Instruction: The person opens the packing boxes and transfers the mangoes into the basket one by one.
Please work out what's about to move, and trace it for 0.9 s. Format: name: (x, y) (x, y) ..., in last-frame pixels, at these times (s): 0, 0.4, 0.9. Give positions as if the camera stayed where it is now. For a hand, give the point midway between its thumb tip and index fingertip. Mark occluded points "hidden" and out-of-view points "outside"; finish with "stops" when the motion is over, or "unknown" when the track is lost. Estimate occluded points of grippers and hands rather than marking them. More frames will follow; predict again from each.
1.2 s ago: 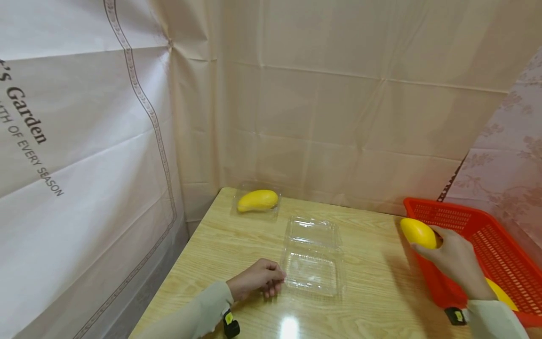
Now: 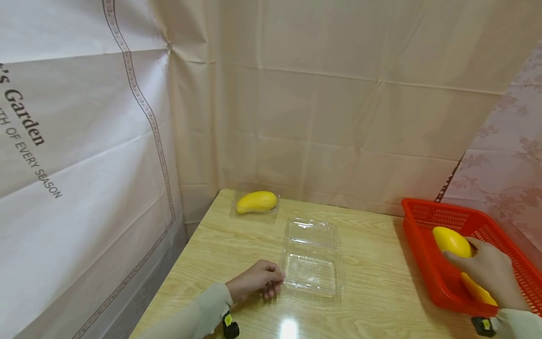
yellow mango: (452, 243) (462, 248) (467, 254)
right hand: (455, 246) (467, 255) (471, 262)

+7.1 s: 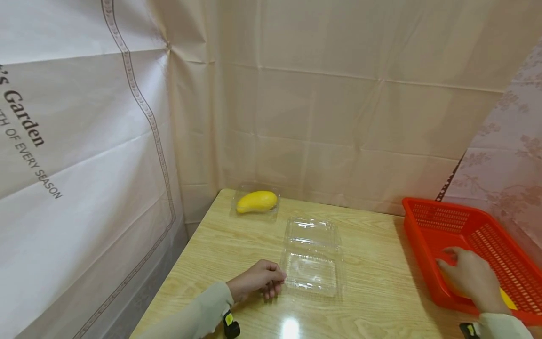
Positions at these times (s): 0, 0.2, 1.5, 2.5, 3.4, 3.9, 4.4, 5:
right hand: (440, 257) (441, 253) (413, 242) (393, 243) (373, 246) (357, 249) (346, 248) (340, 245)

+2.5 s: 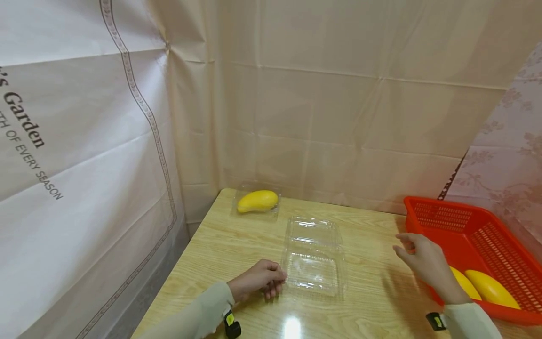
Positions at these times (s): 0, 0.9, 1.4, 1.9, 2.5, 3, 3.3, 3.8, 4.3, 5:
right hand: (395, 242) (375, 246) (358, 249) (347, 248) (341, 244) (341, 243) (342, 244) (342, 244) (344, 244) (346, 248)

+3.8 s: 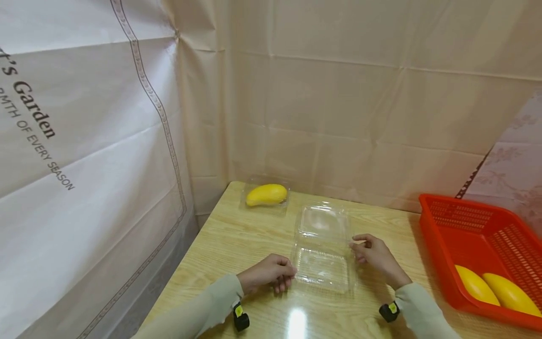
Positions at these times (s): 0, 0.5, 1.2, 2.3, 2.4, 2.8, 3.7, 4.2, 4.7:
clear plastic clamshell box: (323, 250) (325, 249) (328, 253) (325, 263) stops
right hand: (352, 242) (354, 242) (357, 246) (359, 255) (359, 257) (359, 264) (356, 267) (356, 267) (356, 275)

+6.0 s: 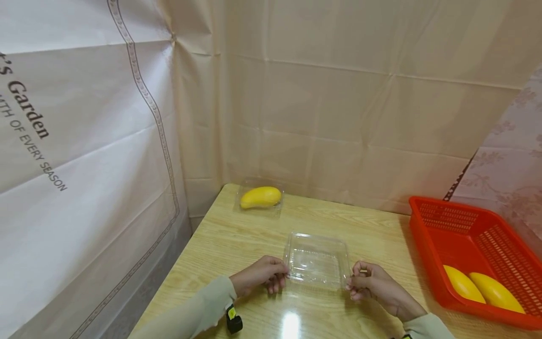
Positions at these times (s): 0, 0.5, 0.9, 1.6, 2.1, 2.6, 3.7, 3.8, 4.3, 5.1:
clear plastic clamshell box: (317, 262) (316, 263) (316, 263) (316, 262) (317, 262) (317, 263) (319, 256) (320, 254) (332, 242) (348, 230)
left hand: (290, 275) (290, 275) (290, 276) (290, 276) (291, 276) (290, 276) (293, 269) (295, 267) (307, 254) (324, 236)
right hand: (352, 279) (350, 282) (348, 284) (348, 284) (348, 284) (346, 285) (347, 278) (349, 275) (360, 260) (374, 243)

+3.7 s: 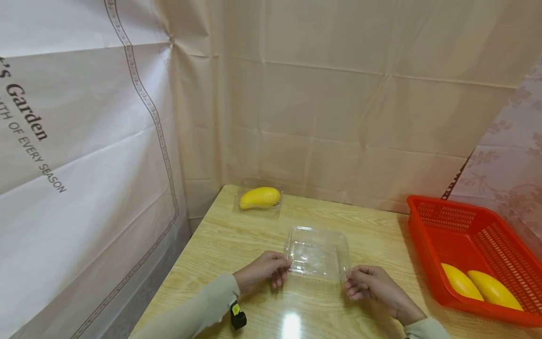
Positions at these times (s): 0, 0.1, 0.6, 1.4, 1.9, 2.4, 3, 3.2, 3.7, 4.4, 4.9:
clear plastic clamshell box: (318, 255) (319, 254) (330, 241) (347, 229) (350, 220) (355, 217) (356, 218) stops
left hand: (292, 268) (294, 267) (306, 254) (323, 236) (328, 227) (334, 222) (336, 222) (335, 223) (335, 222) (338, 228) (328, 242)
right hand: (346, 277) (347, 275) (359, 260) (372, 242) (376, 235) (381, 232) (381, 233) (381, 233) (383, 231) (386, 237) (374, 247)

